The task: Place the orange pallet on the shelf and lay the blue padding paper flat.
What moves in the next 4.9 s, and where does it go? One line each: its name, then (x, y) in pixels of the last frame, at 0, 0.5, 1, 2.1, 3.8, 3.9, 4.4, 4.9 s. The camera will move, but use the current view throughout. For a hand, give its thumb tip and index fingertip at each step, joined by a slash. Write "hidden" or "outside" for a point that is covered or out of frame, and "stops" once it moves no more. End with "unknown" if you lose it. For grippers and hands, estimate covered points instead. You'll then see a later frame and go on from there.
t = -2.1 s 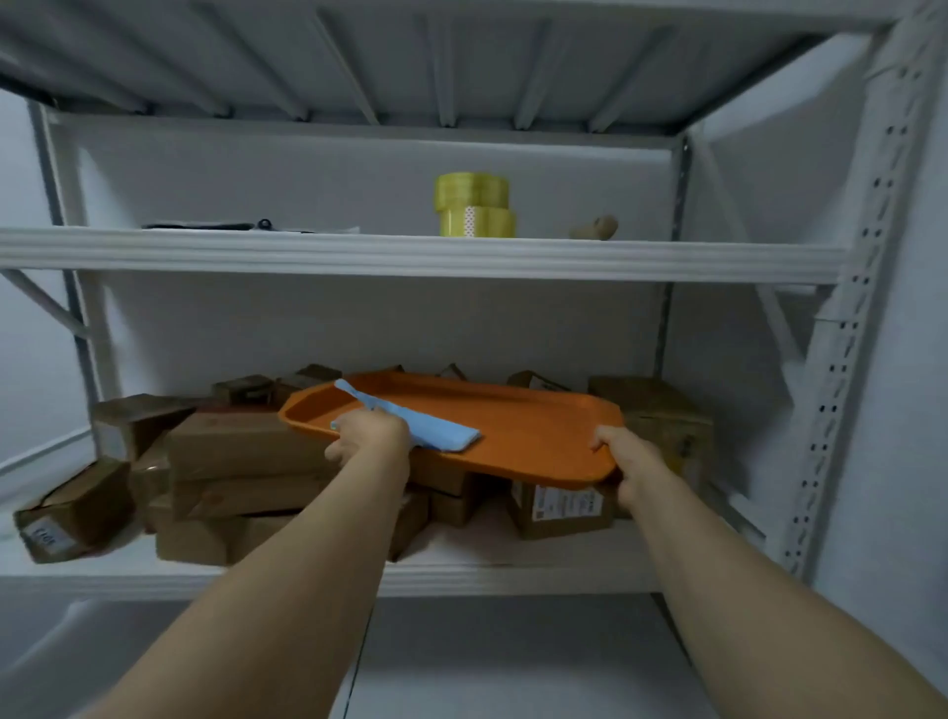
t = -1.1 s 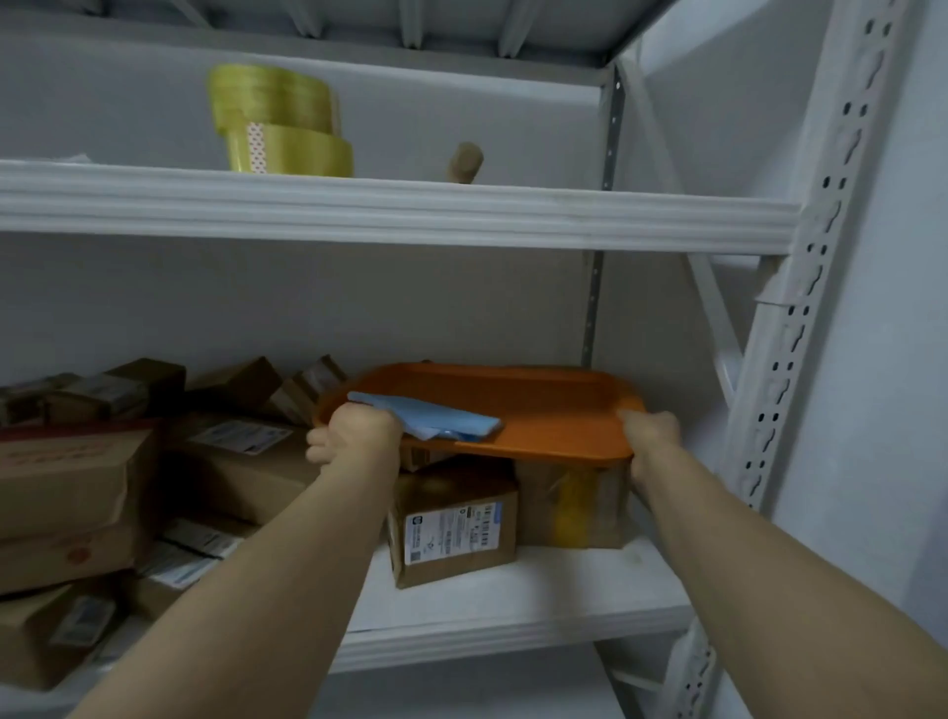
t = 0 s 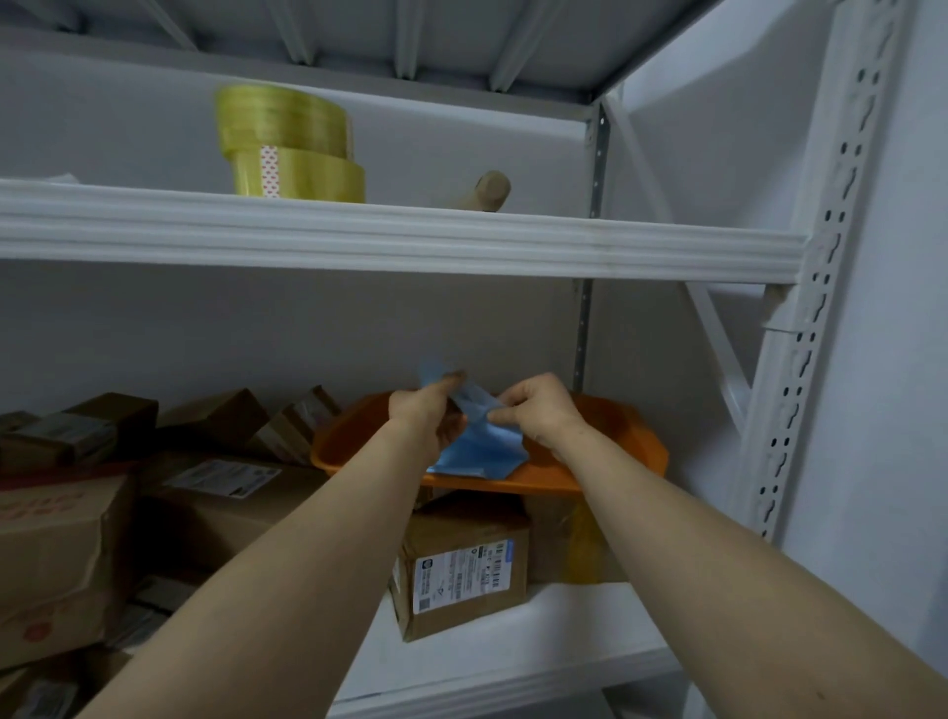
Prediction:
blue padding paper: (474, 433) (478, 423) (466, 423) (474, 415) (443, 428) (444, 435) (436, 437) (463, 435)
left hand: (465, 375)/(451, 392) (443, 370)/(431, 370) (444, 405)/(419, 403) (402, 390)/(406, 397) (333, 408)/(293, 413) (310, 389)/(272, 386) (424, 446)/(403, 457) (433, 465)/(428, 469)
right hand: (487, 415)/(490, 411) (541, 399)/(535, 405) (469, 434)/(501, 368) (533, 390)/(510, 349) (533, 423)/(549, 424) (534, 423)/(544, 434) (503, 458)/(518, 456) (530, 452)/(543, 459)

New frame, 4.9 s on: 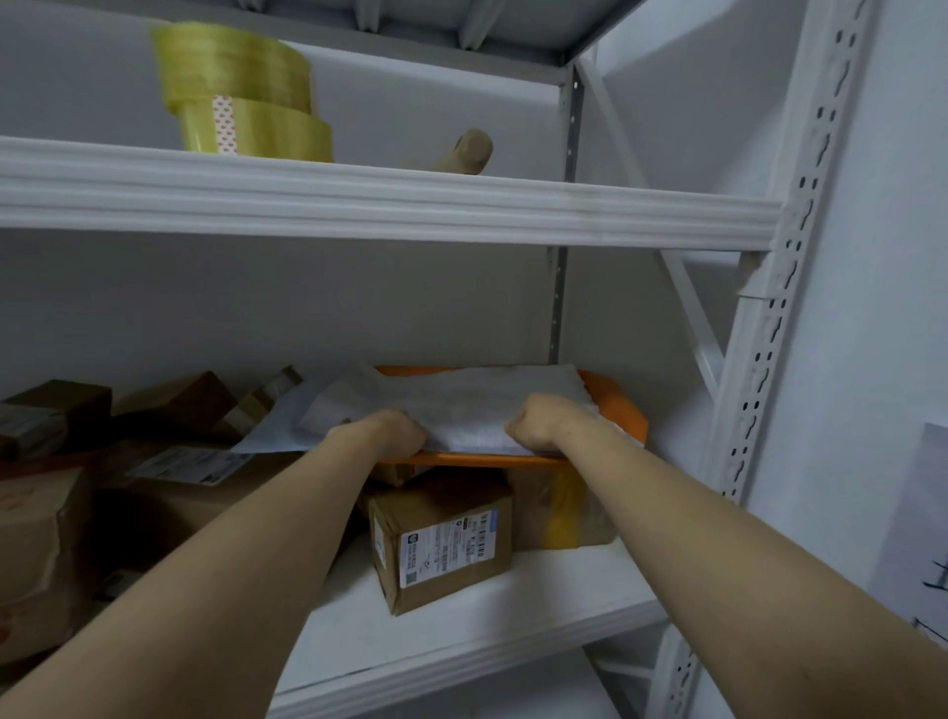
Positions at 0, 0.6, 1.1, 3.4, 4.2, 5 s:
blue padding paper: (444, 411) (448, 412) (444, 409) (452, 418) (460, 424) (455, 427)
left hand: (416, 442)/(410, 447) (464, 439)/(451, 436) (475, 437)/(462, 427) (466, 428)/(421, 412) (476, 426)/(455, 392) (432, 413)/(391, 402)
right hand: (513, 425)/(525, 431) (591, 432)/(586, 417) (565, 392)/(557, 375) (488, 419)/(498, 413) (506, 387)/(527, 365) (453, 406)/(481, 393)

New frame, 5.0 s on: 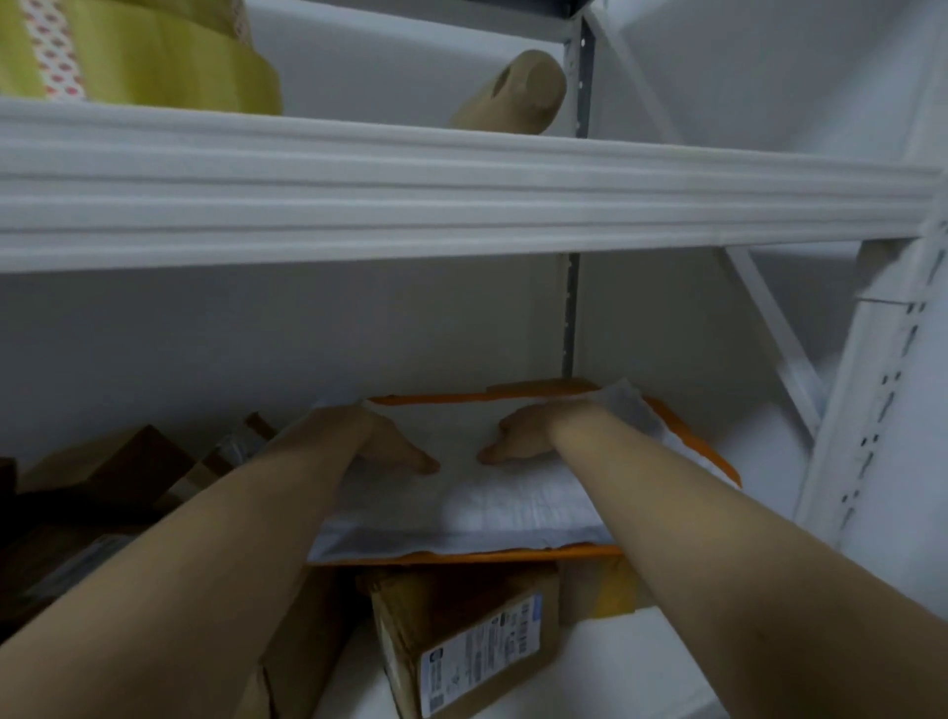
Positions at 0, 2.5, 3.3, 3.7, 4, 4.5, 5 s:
blue padding paper: (474, 477) (481, 457) (446, 464) (438, 461) (436, 464) (462, 453) (462, 453)
left hand: (446, 467)/(389, 448) (365, 479)/(347, 466) (600, 501)/(542, 447) (654, 513)/(585, 465) (662, 513)/(604, 479) (548, 509)/(537, 514) (292, 650)/(272, 679)
right hand: (471, 454)/(500, 428) (382, 510)/(390, 483) (644, 449)/(633, 430) (675, 463)/(680, 469) (697, 483)/(685, 498) (600, 497)/(564, 508) (326, 687)/(299, 714)

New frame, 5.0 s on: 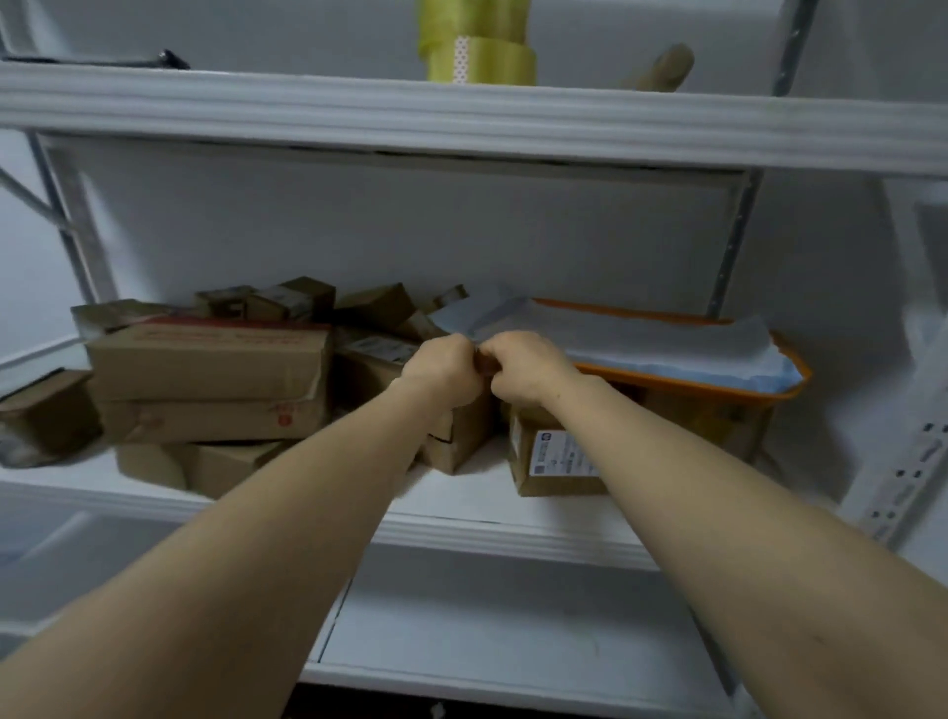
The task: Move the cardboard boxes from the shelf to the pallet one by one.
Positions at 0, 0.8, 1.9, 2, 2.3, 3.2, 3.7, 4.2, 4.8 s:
red and brown cardboard box: (215, 378) (252, 381) (272, 353) (271, 358) (272, 385) (272, 397) (273, 340) (272, 381) (308, 353)
left hand: (481, 365)/(470, 375) (162, 337)/(106, 302) (149, 368)/(141, 362) (110, 347)/(133, 355) (119, 282)/(129, 329) (109, 309)/(127, 359) (152, 366)/(146, 356) (106, 327)/(156, 361) (177, 313)/(186, 354)
right hand: (496, 378)/(483, 380) (309, 332)/(341, 346) (326, 375)/(331, 371) (338, 333)/(334, 351) (327, 310)/(353, 341) (330, 335)/(345, 356) (331, 359)/(333, 349) (341, 313)/(366, 349) (397, 357)/(379, 361)

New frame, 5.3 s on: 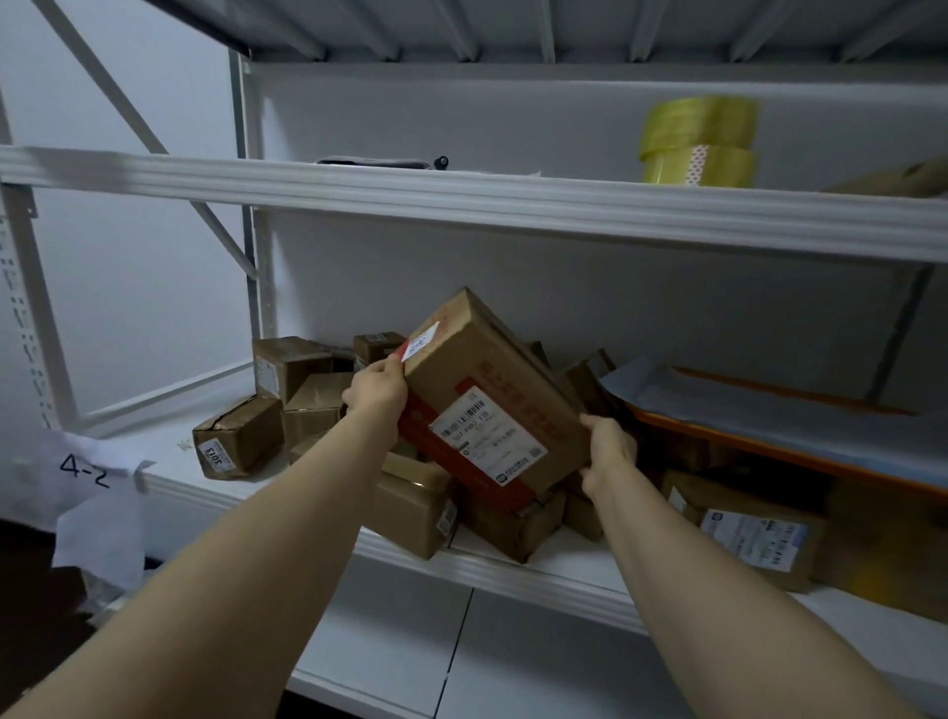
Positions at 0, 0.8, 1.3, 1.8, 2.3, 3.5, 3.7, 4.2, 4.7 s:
red and brown cardboard box: (486, 400) (435, 431) (381, 391) (292, 438) (114, 422) (84, 409) (101, 383) (111, 387) (94, 391)
left hand: (391, 338)/(400, 366) (337, 376)/(334, 395) (290, 384)/(308, 407) (224, 408)/(242, 435) (79, 412)/(100, 445) (49, 406)/(20, 395) (68, 375)/(28, 384) (81, 358)/(44, 350) (50, 423)/(59, 407)
right hand: (576, 421)/(573, 425) (537, 400)/(513, 453) (439, 397)/(443, 378) (357, 405)/(331, 436) (174, 415)/(172, 430) (136, 428)/(145, 433) (150, 406)/(159, 408) (157, 398)/(169, 411) (141, 402)/(121, 428)

